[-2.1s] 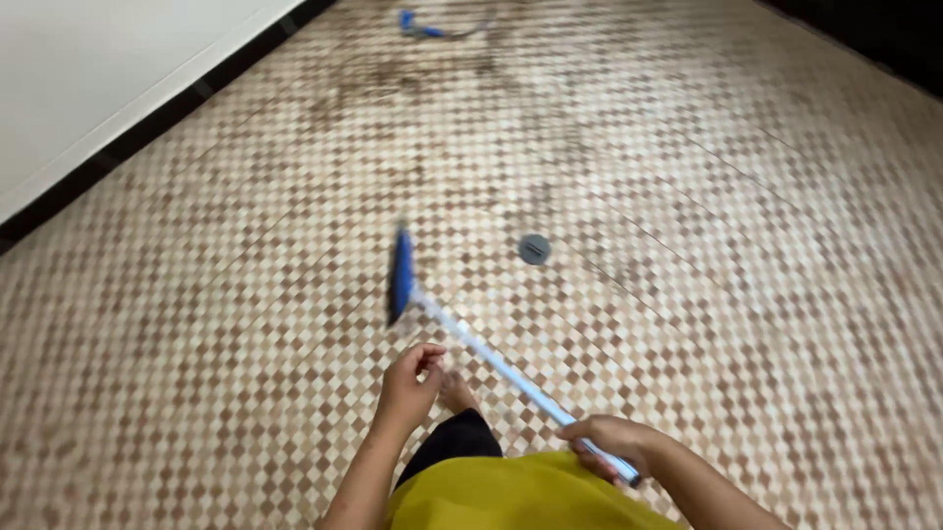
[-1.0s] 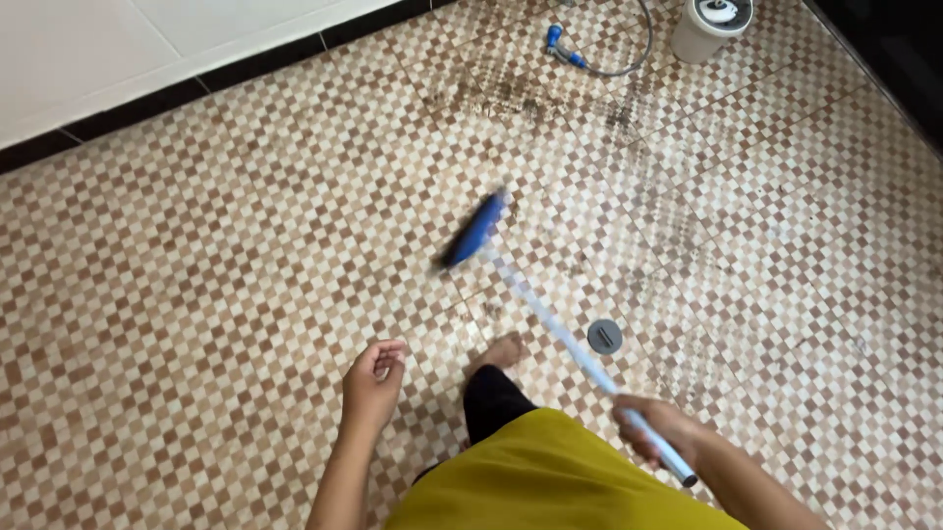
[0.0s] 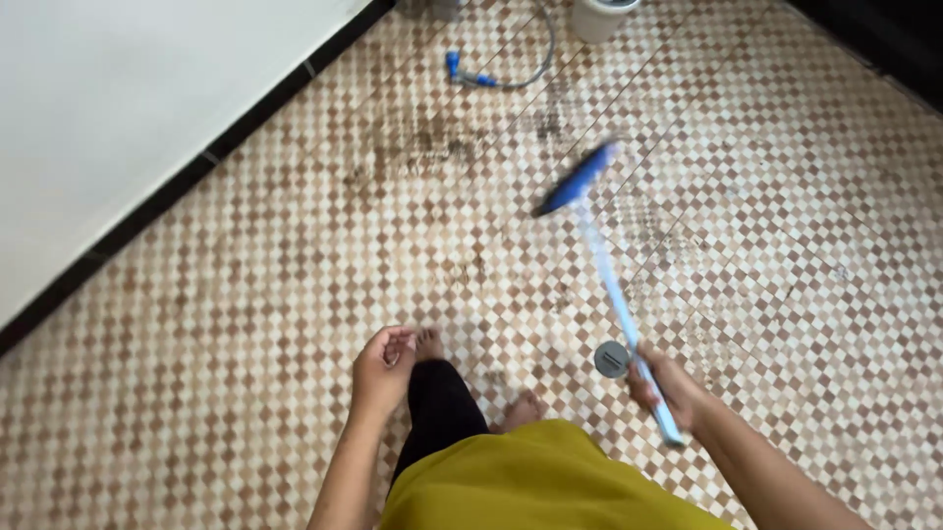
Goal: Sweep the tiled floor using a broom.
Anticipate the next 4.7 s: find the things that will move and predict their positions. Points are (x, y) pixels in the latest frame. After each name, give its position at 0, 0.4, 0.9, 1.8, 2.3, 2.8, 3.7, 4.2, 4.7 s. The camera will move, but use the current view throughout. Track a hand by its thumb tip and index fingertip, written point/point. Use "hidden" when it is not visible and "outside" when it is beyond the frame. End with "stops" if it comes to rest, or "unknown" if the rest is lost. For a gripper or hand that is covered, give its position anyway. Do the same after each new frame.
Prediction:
blue broom with black bristles: (607, 275) (376, 340) (623, 181) (744, 68) (665, 166) (738, 176) (769, 165) (678, 282) (741, 206)
left hand: (411, 341)/(412, 330) (352, 253)/(354, 240) (365, 196)/(367, 188) (502, 59)/(507, 49) (584, 32)/(588, 28) (685, 54)/(690, 55) (772, 56)/(776, 62) (777, 66)/(778, 73) (804, 97)/(805, 106)
right hand: (631, 349)/(624, 364) (466, 359)/(462, 368) (605, 248)/(621, 242) (731, 118)/(742, 115) (732, 199)/(717, 204) (717, 233)/(706, 241) (708, 193)/(708, 186) (646, 230)/(638, 237) (648, 199)/(655, 184)

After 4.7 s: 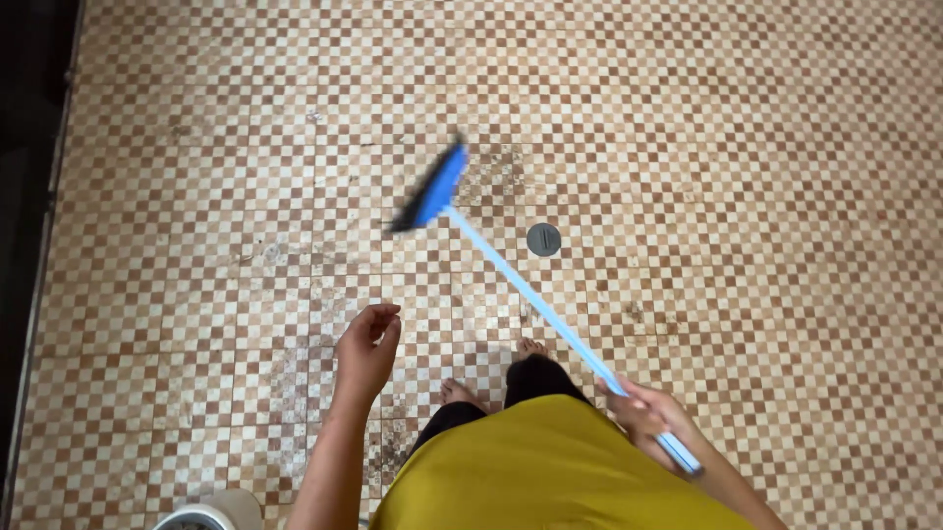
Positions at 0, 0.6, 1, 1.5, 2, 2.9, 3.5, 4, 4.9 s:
blue broom with black bristles: (528, 291) (628, 181) (696, 210) (606, 143) (636, 164) (582, 86) outside (522, 4) outside
left hand: (397, 323)/(396, 312) (453, 255)/(450, 246) (506, 225)/(502, 216) (526, 201)/(523, 190) (460, 132)/(457, 128) (387, 104)/(386, 101) outside outside outside
right hand: (622, 382)/(607, 388) (663, 257)/(654, 273) (685, 277)/(681, 280) (687, 195)/(678, 201) (602, 210)/(607, 213) (556, 125)/(560, 134) outside (518, 29)/(521, 33) outside

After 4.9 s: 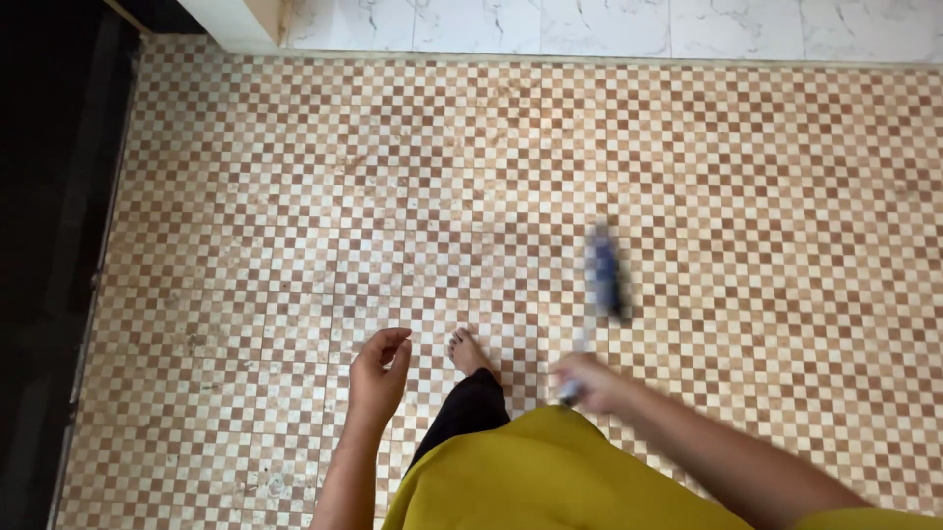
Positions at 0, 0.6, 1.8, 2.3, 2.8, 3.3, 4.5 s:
blue broom with black bristles: (591, 321) (613, 216) (712, 94) (475, 110) (647, 30) (369, 16) outside
left hand: (408, 345)/(408, 335) (401, 256)/(400, 249) (523, 150)/(520, 143) (483, 119)/(478, 112) (407, 72)/(405, 69) (369, 38)/(369, 37) (349, 52)/(349, 50)
right hand: (552, 372)/(559, 372) (686, 227)/(656, 234) (692, 159)/(695, 162) (555, 122)/(543, 134) (619, 78)/(624, 80) (455, 54)/(461, 66) outside/(544, 8)

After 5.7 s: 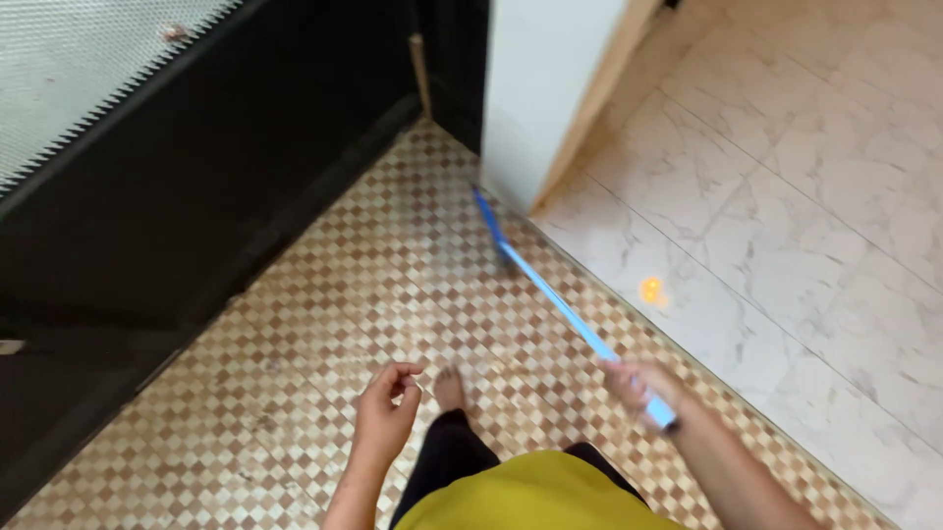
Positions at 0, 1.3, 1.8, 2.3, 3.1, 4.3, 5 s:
blue broom with black bristles: (557, 300) (429, 255) (456, 310) (420, 487) outside outside outside
left hand: (415, 383)/(418, 371) (317, 377)/(318, 365) (321, 455)/(320, 443) outside outside outside outside
right hand: (606, 363)/(596, 363) (446, 300)/(450, 298) (509, 346)/(505, 350) (475, 474)/(484, 484) outside outside outside

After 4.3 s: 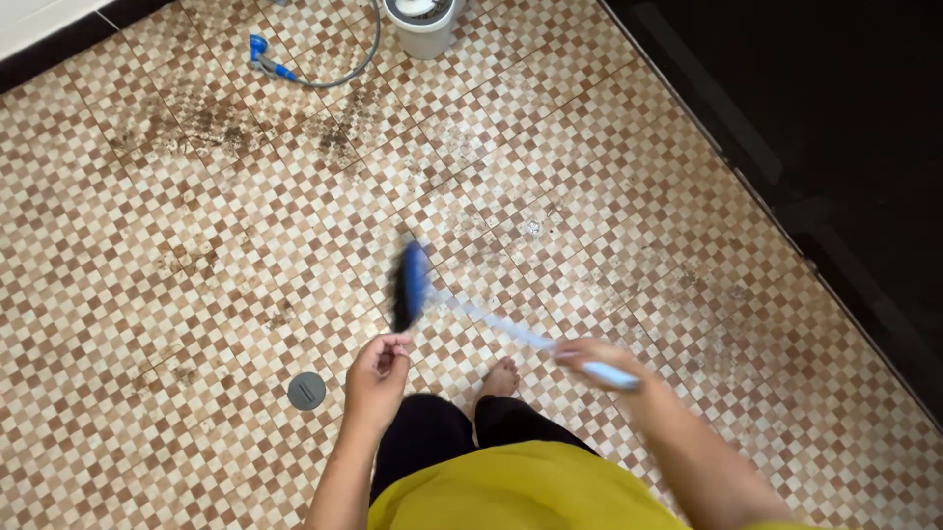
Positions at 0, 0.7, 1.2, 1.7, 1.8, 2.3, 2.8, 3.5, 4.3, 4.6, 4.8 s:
blue broom with black bristles: (494, 319) (429, 262) (578, 216) (537, 118) (595, 113) (621, 44) (795, 170) (782, 157) (912, 179) (802, 206) (774, 205)
left hand: (405, 353)/(408, 342) (338, 215)/(344, 204) (299, 163)/(305, 157) (425, 49)/(432, 45) (448, 28)/(454, 25) (537, 1)/outside outside (841, 8)/(844, 16) outside outside outside
right hand: (562, 349)/(556, 359) (488, 319)/(482, 317) (588, 256)/(585, 263) (582, 163)/(575, 166) (630, 151)/(622, 158) (639, 88)/(630, 92) (757, 187)/(757, 193) (723, 156)/(744, 172) (862, 161)/(852, 183) (764, 154)/(757, 143) (767, 162)/(766, 159)

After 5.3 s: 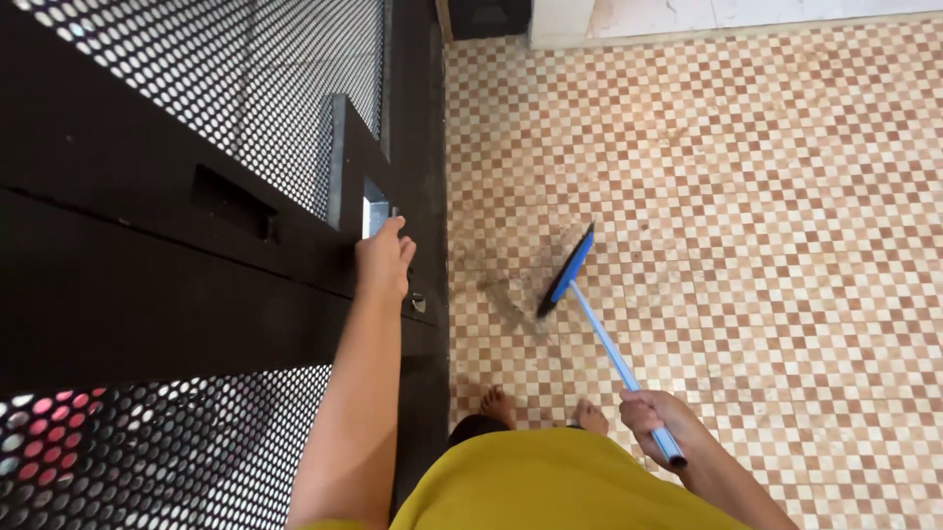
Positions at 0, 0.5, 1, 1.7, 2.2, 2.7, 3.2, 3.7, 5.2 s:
blue broom with black bristles: (607, 343) (624, 358) (642, 353) (529, 347) (647, 315) (518, 341) (505, 345) (722, 319) (663, 214)
black mesh gate panel with latch: (273, 155) (301, 140) (318, 77) (381, 59) (385, 84) (385, 84) (385, 84) (385, 84) (338, 54)
left hand: (395, 216)/(388, 229) (398, 168)/(370, 173) (407, 124)/(369, 121) (424, 198)/(404, 187) (403, 235)/(391, 221) (406, 235)/(398, 218) (416, 252)/(408, 235) (457, 212)/(455, 195) (391, 219)/(374, 214)
right hand: (627, 392)/(635, 395) (638, 427)/(651, 438) (643, 439)/(649, 448) (590, 410)/(594, 403) (601, 389)/(608, 390) (598, 402)/(585, 407) (530, 396)/(529, 396) (731, 368)/(724, 380) (642, 277)/(650, 291)

